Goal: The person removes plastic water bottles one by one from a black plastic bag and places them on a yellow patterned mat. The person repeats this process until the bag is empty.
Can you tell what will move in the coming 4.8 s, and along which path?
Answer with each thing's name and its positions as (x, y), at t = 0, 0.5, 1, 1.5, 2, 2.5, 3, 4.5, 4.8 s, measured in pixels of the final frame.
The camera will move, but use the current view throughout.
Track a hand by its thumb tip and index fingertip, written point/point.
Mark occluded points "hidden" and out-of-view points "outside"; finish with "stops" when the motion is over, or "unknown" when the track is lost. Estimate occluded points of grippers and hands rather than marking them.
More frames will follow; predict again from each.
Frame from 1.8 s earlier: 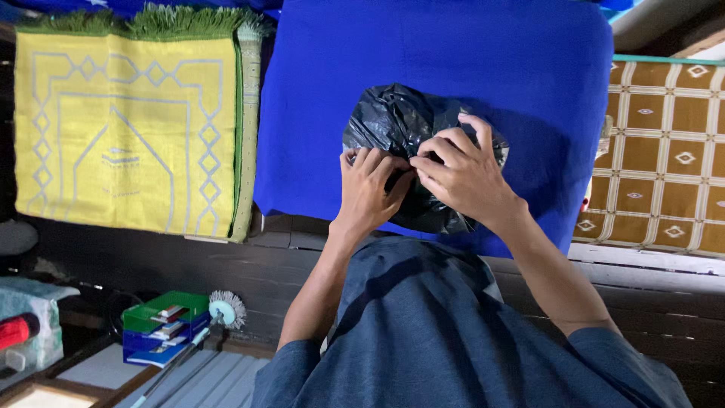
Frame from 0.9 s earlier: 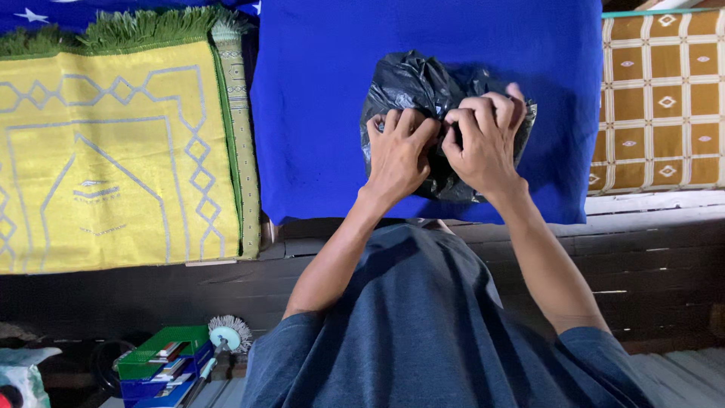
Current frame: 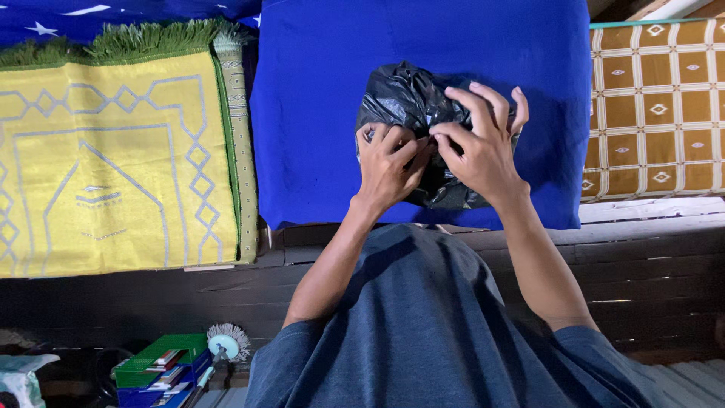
black plastic bag: (433, 130) (431, 132) (430, 138) (431, 140) (436, 141) stops
left hand: (429, 151)/(427, 143) (413, 161)/(423, 155) (427, 165)/(426, 153) (414, 156)/(425, 138) (393, 151)/(390, 133) (418, 168)/(424, 142) (404, 136)/(408, 122) (391, 177)/(389, 91) (392, 164)/(386, 82)
right hand: (439, 133)/(439, 134) (443, 131)/(446, 130) (438, 143)/(435, 141) (446, 151)/(455, 124) (513, 140)/(503, 120) (499, 158)/(522, 129) (486, 150)/(494, 154) (489, 181)/(527, 110) (493, 172)/(503, 105)

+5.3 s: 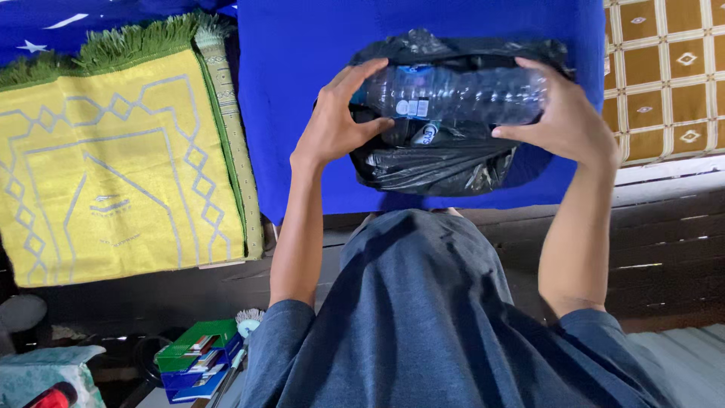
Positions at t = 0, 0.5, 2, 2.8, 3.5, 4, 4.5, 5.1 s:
clear bottle with light blue cap: (447, 95) (431, 92) (242, 269) (129, 291) (83, 252) (57, 213) (55, 176) (51, 174)
left hand: (389, 126)/(383, 60) (349, 118)/(339, 72) (265, 290)/(238, 286) (153, 319)/(139, 312) (108, 279)/(94, 274) (76, 246)/(62, 238) (66, 215)/(55, 205) (72, 235)/(55, 218)
right hand: (502, 135)/(527, 63) (506, 121)/(509, 60) (270, 269)/(266, 262) (153, 296)/(154, 286) (107, 275)/(103, 254) (88, 250)/(89, 230) (86, 221)/(84, 202) (129, 230)/(134, 218)

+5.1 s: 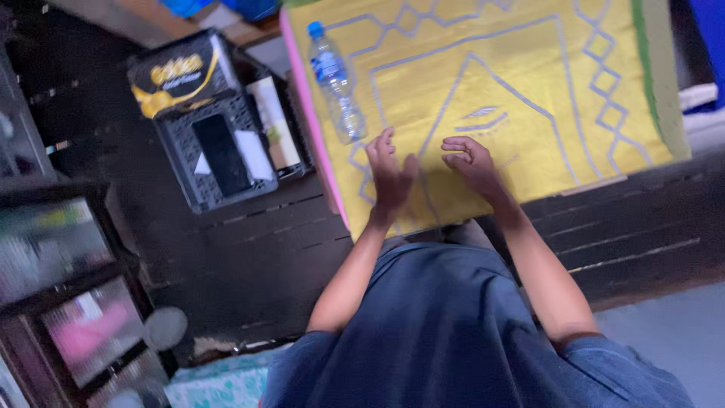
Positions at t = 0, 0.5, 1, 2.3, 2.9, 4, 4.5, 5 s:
left hand: (410, 156)/(390, 130) (526, 184)/(527, 158) (663, 217)/(671, 193) outside outside outside outside outside
right hand: (448, 158)/(447, 143) (553, 190)/(553, 174) (677, 239)/(681, 225) outside outside outside outside outside

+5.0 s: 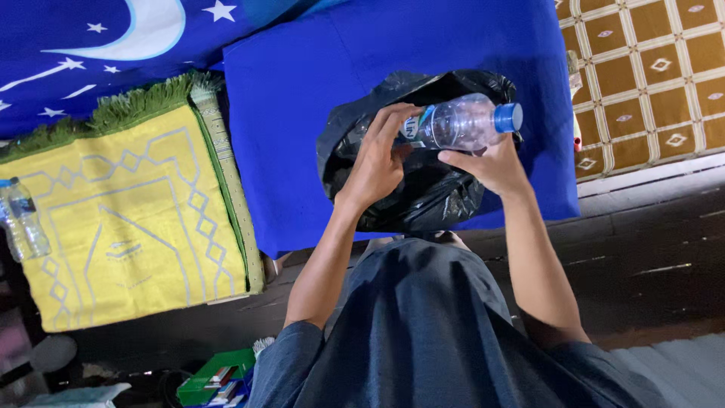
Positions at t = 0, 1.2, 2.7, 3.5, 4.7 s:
clear bottle with dark blue cap: (431, 127) (297, 220) (128, 359) (68, 350) (39, 283)
left hand: (401, 150)/(419, 110) (322, 270)/(301, 237) (162, 371)/(159, 363) (94, 371)/(94, 362) (74, 304)/(67, 294)
right hand: (443, 155)/(460, 108) (342, 265)/(327, 217) (157, 358)/(156, 346) (102, 343)/(108, 332) (75, 299)/(82, 271)

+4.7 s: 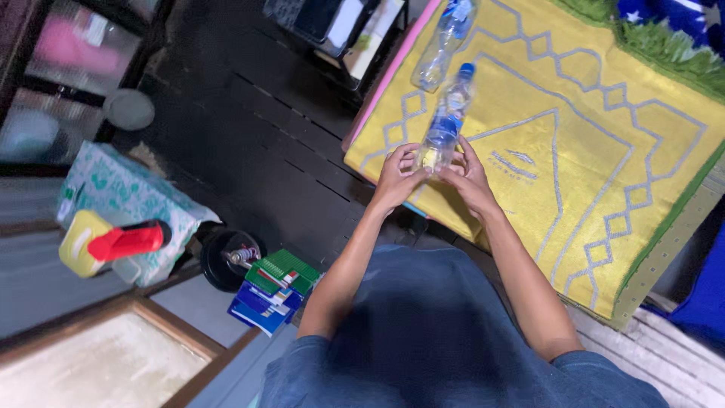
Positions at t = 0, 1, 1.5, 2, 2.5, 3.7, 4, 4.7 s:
clear bottle with dark blue cap: (449, 119) (484, 62) (462, 56) stops
left hand: (429, 172)/(418, 146) (443, 143)/(451, 106) (450, 139)/(464, 107) (491, 196)/(510, 177) (540, 313)/(567, 307) outside outside outside
right hand: (440, 168)/(457, 137) (461, 118)/(485, 98) (471, 146)/(492, 131) (502, 212)/(520, 206) (529, 347)/(545, 346) outside outside outside

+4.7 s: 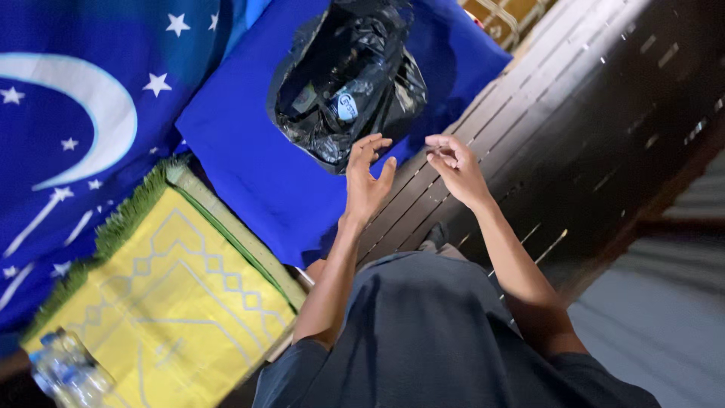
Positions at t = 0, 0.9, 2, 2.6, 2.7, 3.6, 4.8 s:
black plastic bag: (346, 88) (370, 94) (361, 106) (361, 106) (361, 106) (361, 106) hidden
clear Crystalin bottle with blue cap: (349, 102) (377, 86) (330, 74) (287, 198) (286, 222) (308, 387) outside
left hand: (391, 159)/(387, 141) (360, 101)/(342, 68) (334, 68)/(291, 52) (328, 235)/(288, 234) (327, 264)/(294, 262) outside outside
right hand: (430, 157)/(429, 141) (400, 54)/(389, 33) (365, 89)/(340, 61) (338, 213)/(308, 198) (337, 240)/(308, 225) outside/(316, 405) outside

